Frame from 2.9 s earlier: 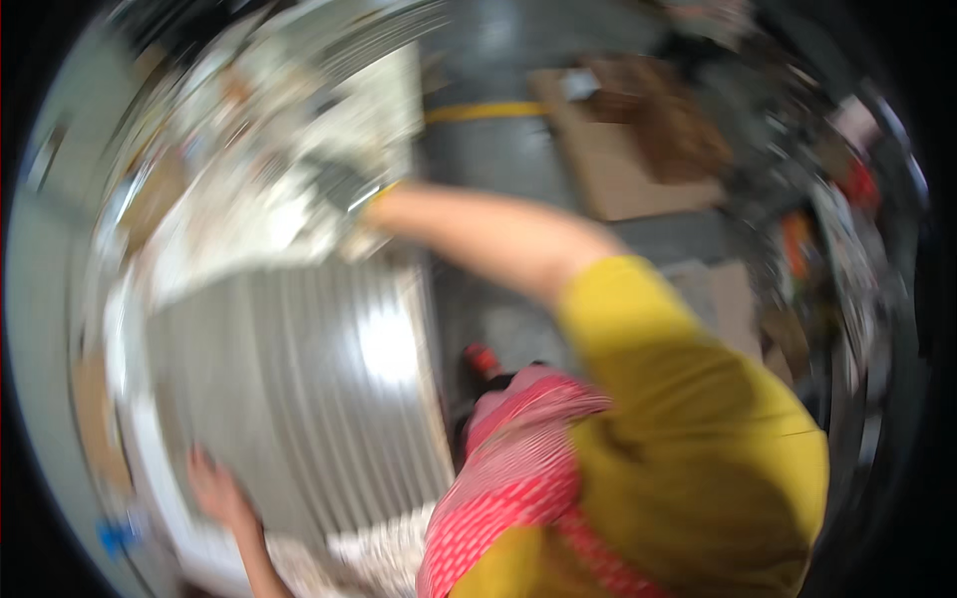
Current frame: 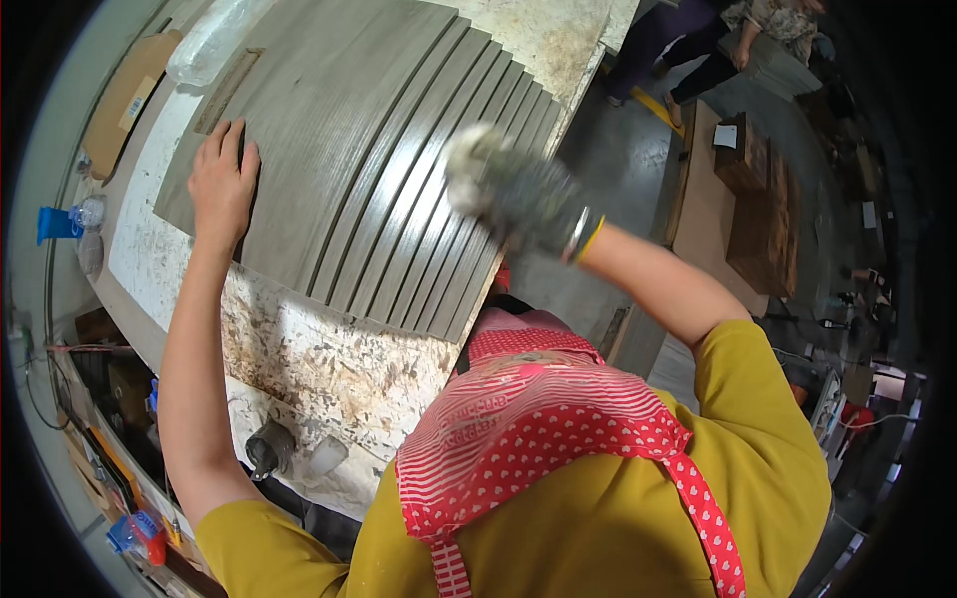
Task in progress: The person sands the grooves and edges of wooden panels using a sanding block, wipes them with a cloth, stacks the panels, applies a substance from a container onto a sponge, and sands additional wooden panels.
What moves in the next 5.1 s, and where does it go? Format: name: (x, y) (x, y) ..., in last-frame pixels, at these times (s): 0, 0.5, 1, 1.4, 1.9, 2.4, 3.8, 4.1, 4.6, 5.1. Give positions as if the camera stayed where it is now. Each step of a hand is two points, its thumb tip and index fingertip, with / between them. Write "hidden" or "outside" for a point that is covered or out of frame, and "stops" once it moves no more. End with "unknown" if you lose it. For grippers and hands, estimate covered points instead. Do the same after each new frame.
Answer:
stained white cloth: (470, 161) (497, 100) (549, 76) (555, 64) (519, 104) (476, 203) (451, 221) (450, 219) (422, 172) (415, 184)
left hand: (250, 144)/(239, 119) (241, 160)/(232, 129) (239, 164)/(231, 134) (240, 157)/(232, 128) (241, 154)/(233, 125) (248, 145)/(238, 118) (205, 136)/(213, 108) (195, 133)/(203, 108) (295, 106)/(289, 76) (326, 102)/(315, 71)
right hand: (470, 181)/(449, 162) (499, 122)/(484, 88) (558, 91)/(555, 56) (550, 84)/(540, 56) (516, 126)/(507, 107) (486, 209)/(467, 176) (372, 225)/(373, 189) (370, 217)/(371, 182) (376, 197)/(379, 162) (376, 198)/(378, 166)

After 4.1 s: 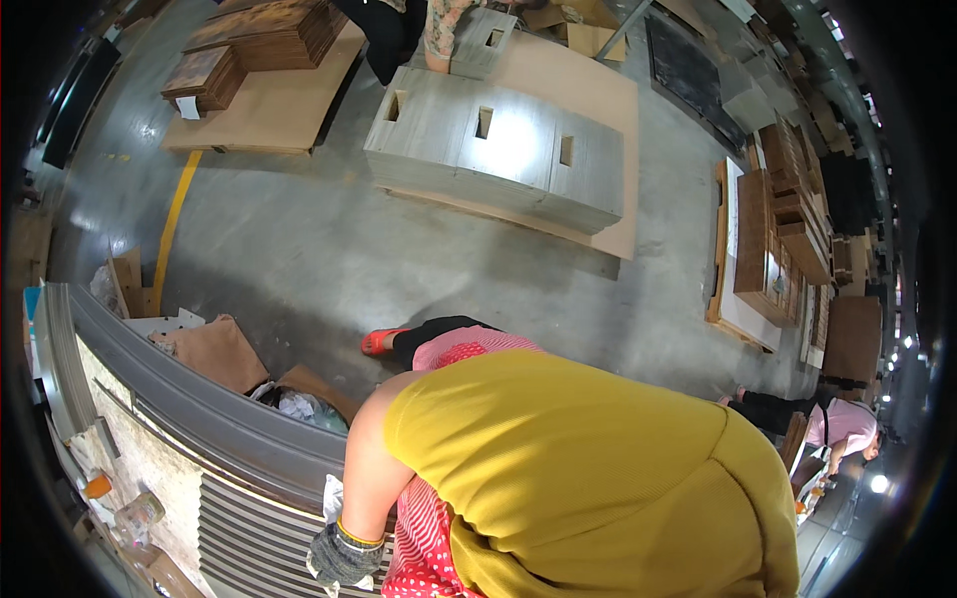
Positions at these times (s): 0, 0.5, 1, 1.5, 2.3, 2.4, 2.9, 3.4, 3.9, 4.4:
stained white cloth: (329, 511) (306, 551) (316, 560) (329, 571) (366, 576) (400, 580) (392, 583) (314, 548) (241, 528) (276, 536)
right hand: (352, 579)/(329, 585) (337, 578)/(315, 583) (337, 577)/(318, 582) (355, 572)/(341, 582) (388, 580)/(361, 579) (415, 579)/(388, 583) (379, 577)/(355, 582) (325, 541)/(310, 558) (261, 535)/(243, 528) (266, 529)/(250, 540)

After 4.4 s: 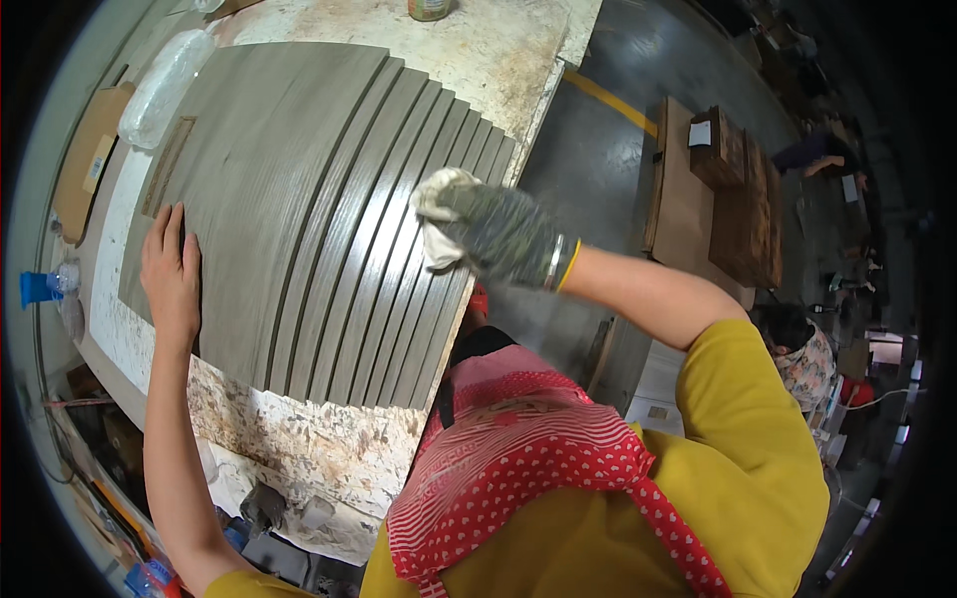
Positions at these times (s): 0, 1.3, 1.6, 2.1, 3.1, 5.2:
stained white cloth: (437, 218) (470, 183) (441, 219) (439, 223) (425, 376) (499, 120)
left hand: (186, 237)/(175, 206) (188, 227)/(177, 199) (176, 230)/(166, 204) (169, 220)/(160, 197) (195, 201)/(183, 173) (185, 240)/(175, 208)
right hand: (451, 210)/(431, 170) (496, 202)/(473, 187) (459, 237)/(445, 217) (432, 254)/(429, 206) (448, 374)/(415, 354) (518, 151)/(493, 129)

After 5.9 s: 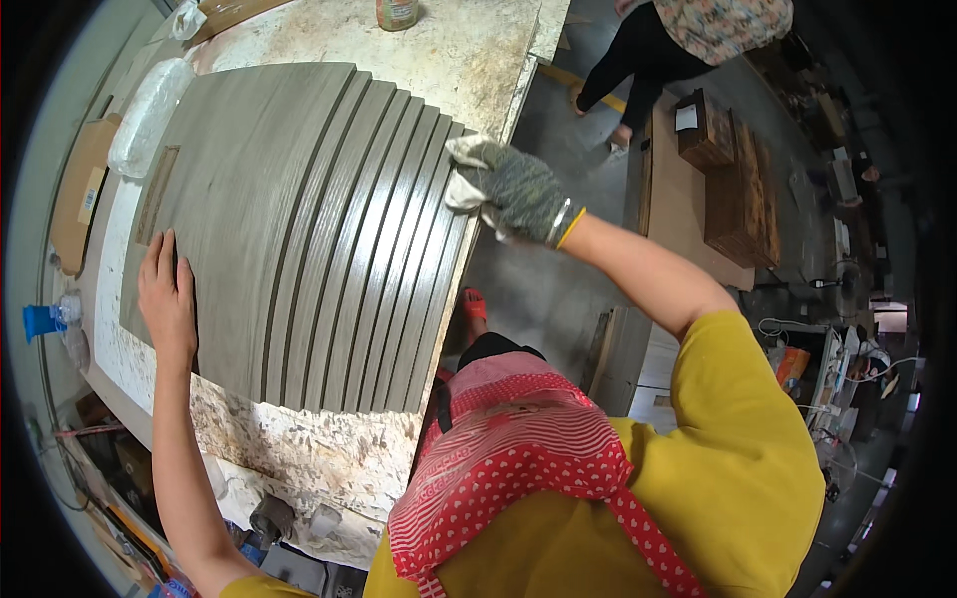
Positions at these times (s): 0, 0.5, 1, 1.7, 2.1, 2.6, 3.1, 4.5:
stained white cloth: (465, 176) (474, 176) (451, 307) (420, 438) (412, 394) (454, 243) (490, 143) (448, 302)
left hand: (179, 263)/(166, 234) (178, 263)/(167, 234) (177, 258)/(165, 231) (183, 230)/(171, 203) (179, 244)/(165, 217) (175, 259)/(164, 229) stops
right hand: (471, 197)/(451, 163) (484, 191)/(458, 156) (462, 311)/(439, 272) (466, 392)/(437, 382) (433, 405)/(406, 369) (454, 271)/(440, 242) (496, 189)/(476, 154) (445, 286)/(434, 268)

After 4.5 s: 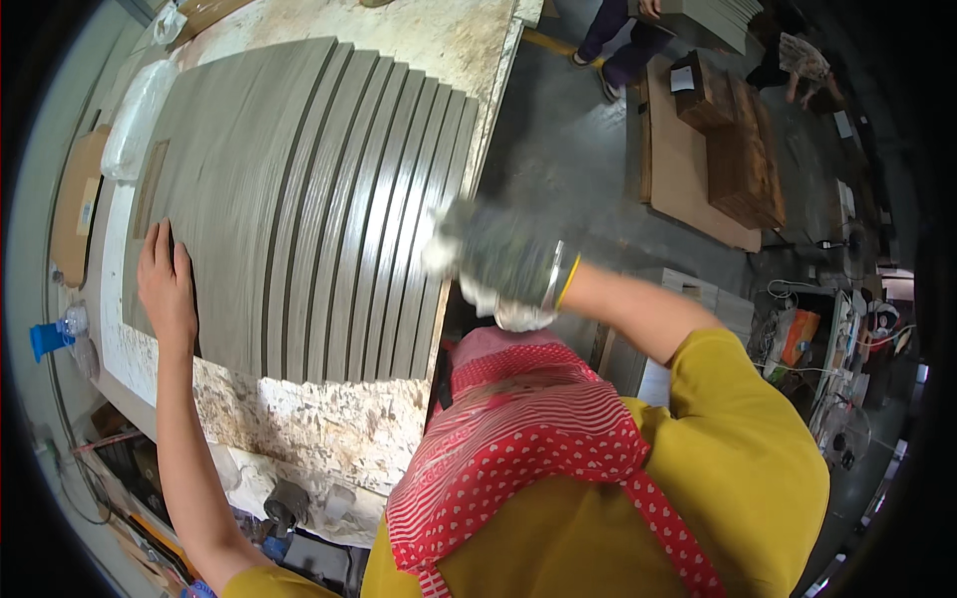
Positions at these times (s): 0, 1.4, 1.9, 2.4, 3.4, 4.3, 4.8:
stained white cloth: (447, 257) (490, 257) (488, 257) (476, 63) (443, 69) stops
gray sanding sponge: (339, 501) (339, 501) (339, 501) (339, 501) (339, 501) (304, 474) (264, 477)
left hand: (176, 245)/(162, 220) (174, 245)/(160, 219) (171, 255)/(160, 226) (172, 264)/(159, 235) (180, 270)/(173, 252) (290, 527)/(273, 520) (263, 524)/(265, 523)
right hand: (445, 246)/(433, 229) (489, 243)/(471, 205) (501, 249)/(453, 211) (478, 35)/(469, 6) (363, 333)/(321, 321) (319, 477)/(294, 476) (277, 471)/(246, 476)

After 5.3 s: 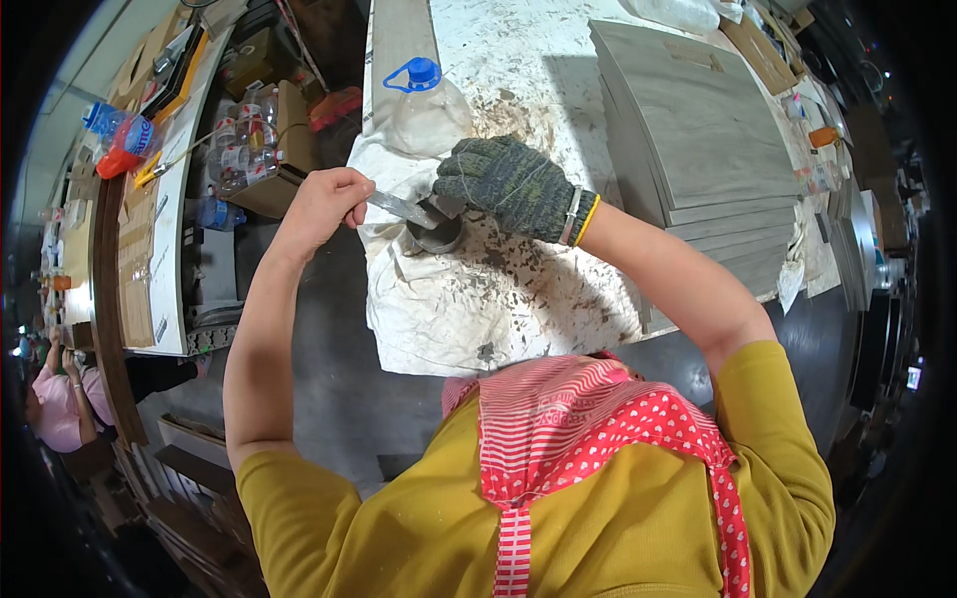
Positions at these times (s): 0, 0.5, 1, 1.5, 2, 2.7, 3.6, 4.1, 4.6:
gray sanding sponge: (447, 203) (473, 218) (438, 227) (474, 211) (430, 240) (606, 307) (674, 348) (684, 346) (686, 334)
left hand: (373, 185)/(372, 203) (368, 206)/(369, 220) (379, 196)/(380, 209) (385, 213)/(382, 216) (395, 219)/(386, 221) (421, 205)/(416, 178) (717, 150)/(724, 129) (712, 150)/(719, 128) (720, 152)/(727, 133)
right hand: (474, 205)/(439, 193) (480, 202)/(464, 205) (471, 228)/(435, 201) (481, 199)/(468, 195) (463, 237)/(456, 240) (639, 307)/(602, 280) (670, 361)/(685, 339) (680, 353)/(696, 326) (681, 349)/(700, 323)

